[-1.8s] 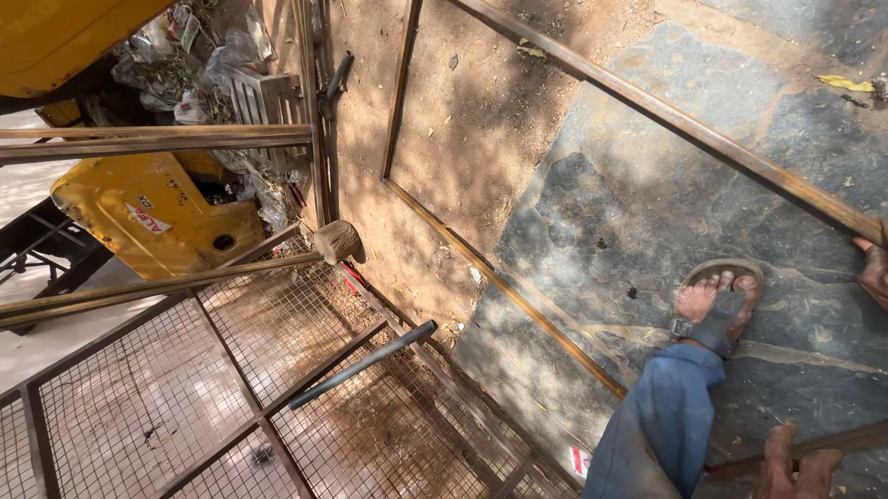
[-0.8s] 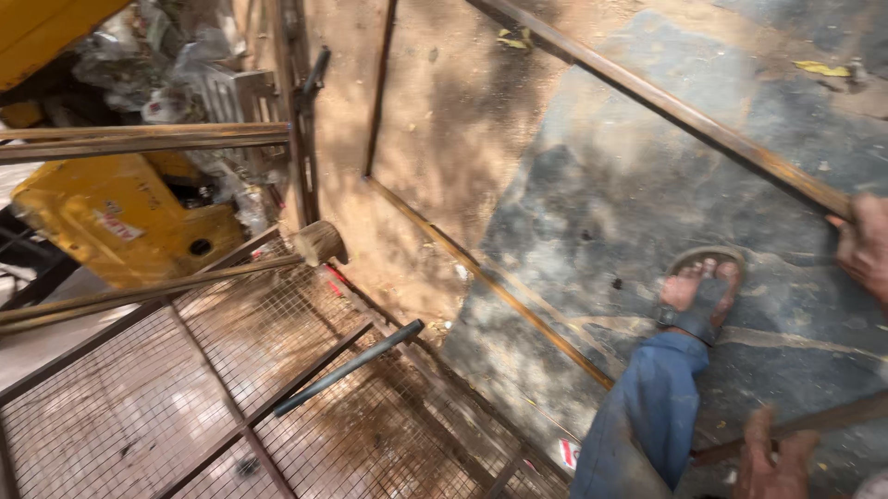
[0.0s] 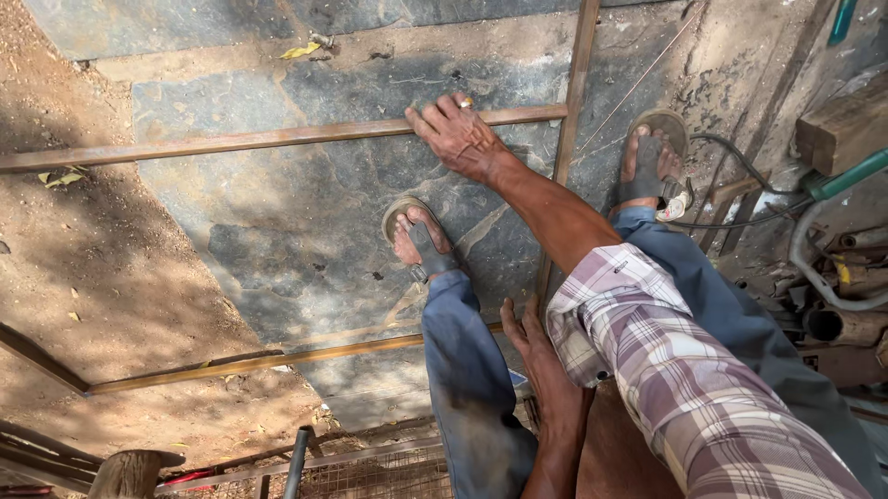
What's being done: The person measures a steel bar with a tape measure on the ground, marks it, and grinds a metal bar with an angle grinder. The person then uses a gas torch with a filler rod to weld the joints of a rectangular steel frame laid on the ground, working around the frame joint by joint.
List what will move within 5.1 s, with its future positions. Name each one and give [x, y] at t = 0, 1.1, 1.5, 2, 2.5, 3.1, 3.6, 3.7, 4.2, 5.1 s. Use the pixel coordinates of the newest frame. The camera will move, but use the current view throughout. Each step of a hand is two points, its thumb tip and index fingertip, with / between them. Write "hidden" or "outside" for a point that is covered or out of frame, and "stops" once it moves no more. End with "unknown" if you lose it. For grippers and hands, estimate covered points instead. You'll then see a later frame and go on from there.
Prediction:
brass gas welding torch: hidden hidden hidden outside hidden hidden hidden hidden outside [538, 329]
thin filler rod: [638, 83] [644, 71] [629, 98] [607, 140] [578, 195] hidden hidden hidden outside [577, 381]
steel crossbar: [194, 147] [115, 197] stops
left hand: [598, 334]/[528, 294] [572, 318]/[530, 292] [571, 295]/[537, 262] [544, 265]/[548, 246] [698, 166]/[701, 157] unknown
right hand: [425, 126]/[394, 97] [624, 80]/[624, 88] [645, 152]/[651, 157] outside unknown

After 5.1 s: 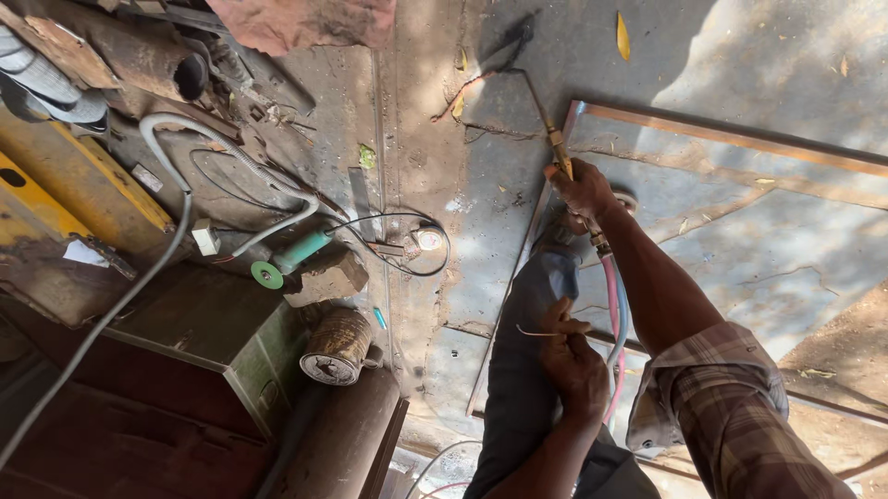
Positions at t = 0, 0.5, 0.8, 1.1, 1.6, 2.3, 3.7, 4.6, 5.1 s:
brass gas welding torch: [558, 147] [556, 143] [553, 142] [604, 173] outside outside outside [881, 471] [812, 465]
thin filler rod: [548, 333] [550, 336] [550, 336] [537, 323] [640, 385] hidden [844, 407] [853, 404] [859, 402]
steel crossbar: [819, 403] [819, 403] [819, 403] [819, 403] [819, 403] [819, 403] [768, 354] [781, 373] [790, 384]
red and blue gas hoses: [616, 326] [619, 360] [620, 356] [635, 335] outside outside outside [798, 490] [789, 440]
left hand: [571, 325]/[587, 327] [571, 338]/[584, 334] [568, 337]/[579, 324] [564, 324]/[577, 320] [660, 400]/[672, 404] outside [857, 399]/outside [856, 399]/outside [858, 399]/outside
right hand: [536, 163]/[549, 177] [544, 165]/[551, 175] [536, 164]/[549, 179] [584, 189]/[583, 191] outside outside outside outside/[884, 455] [821, 473]/[811, 451]

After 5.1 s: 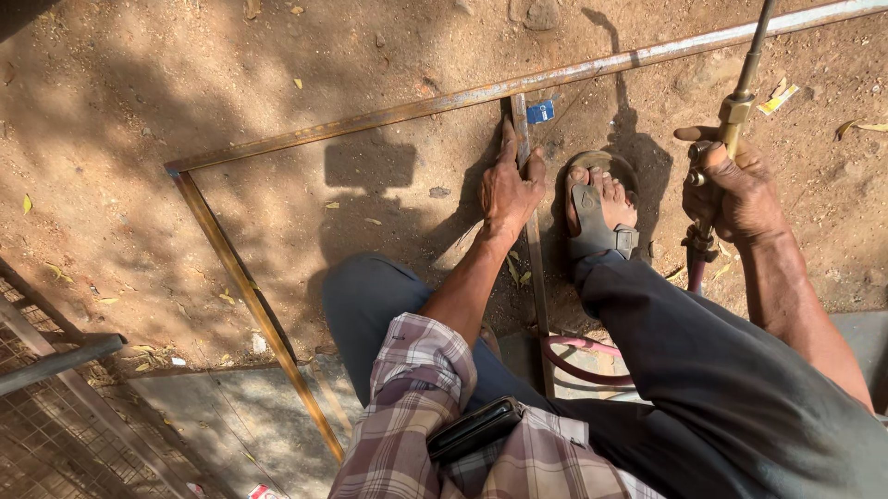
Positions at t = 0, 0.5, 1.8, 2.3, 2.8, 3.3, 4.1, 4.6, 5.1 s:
brass gas welding torch: [734, 114] [629, 189] [619, 184] stops
thin filler rod: [548, 132] [352, 63] [386, 141] stops
red and blue gas hoses: [569, 358] [547, 357] stops
left hand: [538, 150]/[498, 110] [377, 111]/[373, 68] [433, 126]/[430, 113] [433, 125]/[431, 113] [431, 126]/[427, 114] stops
right hand: [713, 151]/[686, 140] [617, 217]/[610, 219] [611, 209]/[602, 209] [612, 208]/[604, 213] [612, 207]/[602, 209] [611, 207]/[604, 216] stops

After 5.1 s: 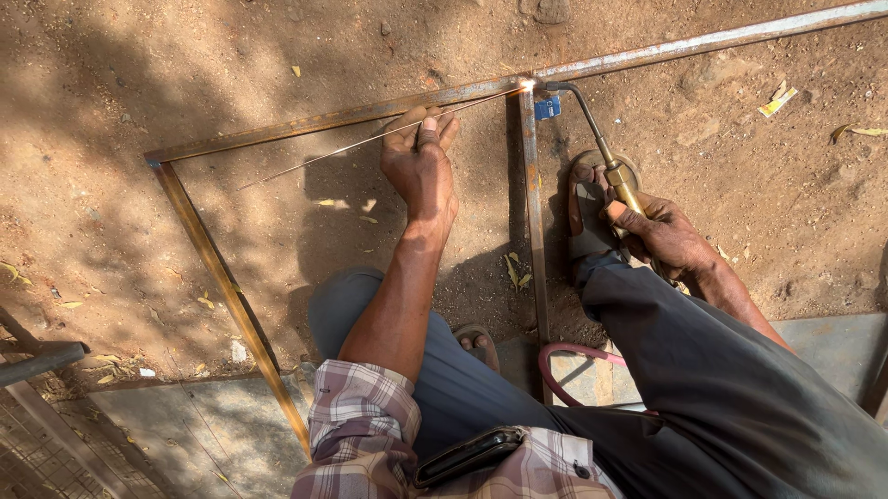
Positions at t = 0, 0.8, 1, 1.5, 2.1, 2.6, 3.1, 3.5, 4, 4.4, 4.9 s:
brass gas welding torch: [617, 180] [616, 178] [616, 177] [616, 177] [618, 177] [614, 177] [613, 176] [612, 175] [612, 175] [672, 174] outside
thin filler rod: [383, 134] [378, 137] [377, 137] [377, 135] [377, 136] [378, 135] [379, 135] [378, 133] [384, 130] [329, 148] hidden
red and blue gas hoses: [549, 360] [549, 358] [549, 358] [550, 359] [549, 358] [549, 357] [549, 356] [550, 355] [549, 354] [556, 352] outside
left hand: [432, 123]/[425, 110] [432, 121]/[426, 109] [432, 120]/[426, 110] [433, 120]/[426, 109] [430, 116]/[424, 106] [432, 114]/[426, 101] [431, 116]/[426, 104] [431, 115]/[425, 104] [432, 112]/[425, 100] [383, 113]/[376, 107] [318, 269]/[323, 275]
right hand: [614, 208]/[610, 220] [613, 203]/[611, 223] [614, 204]/[610, 221] [614, 203]/[610, 220] [613, 203]/[611, 219] [612, 204]/[610, 220] [612, 203]/[613, 221] [611, 202]/[612, 221] [611, 201]/[604, 214] [658, 201]/[645, 208] outside

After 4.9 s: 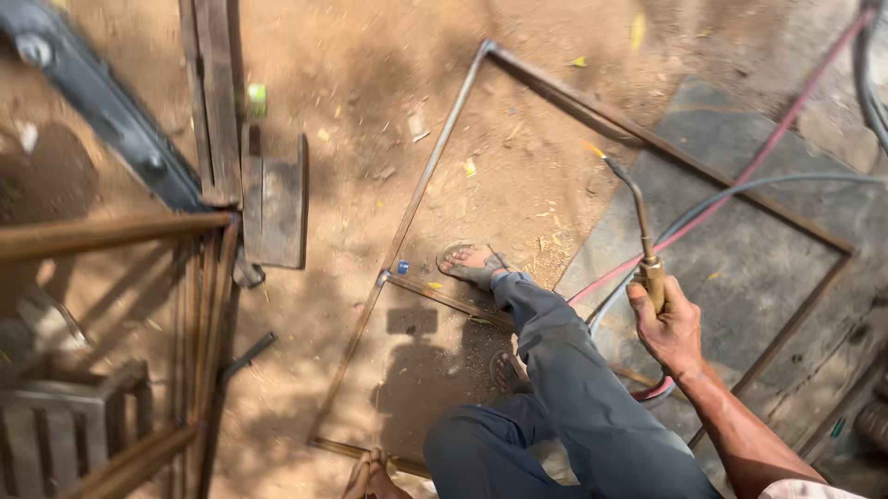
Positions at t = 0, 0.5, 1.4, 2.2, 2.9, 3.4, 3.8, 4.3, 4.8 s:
brass gas welding torch: [651, 272] outside outside [633, 483] [626, 463] [626, 464] [621, 428] [625, 418] [626, 418]
thin filler rod: hidden hidden [717, 498] [668, 388] [659, 398] [668, 399] [725, 381] [730, 358] [732, 362]
steel crossbar: [486, 315] [486, 315] [486, 315] [577, 340] [593, 351] [618, 370] [633, 381] stops
red and blue gas hoses: [694, 222] [776, 470] [812, 471] [701, 306] [690, 292] [700, 299] [695, 284] stops
left hand: [351, 442]/[356, 440] [413, 385]/[422, 378] [744, 470]/[759, 473] [653, 398]/[699, 407] [648, 387]/[692, 395] [654, 392]/[701, 401] [735, 386]/[742, 386] [725, 374]/[726, 371] [724, 380]/[723, 377]
right hand: [631, 287]/[639, 276] outside outside [632, 477]/[627, 464] [623, 460]/[616, 446] [625, 460]/[616, 447] [615, 424]/[606, 414] [620, 413]/[611, 405] [623, 415]/[610, 405]

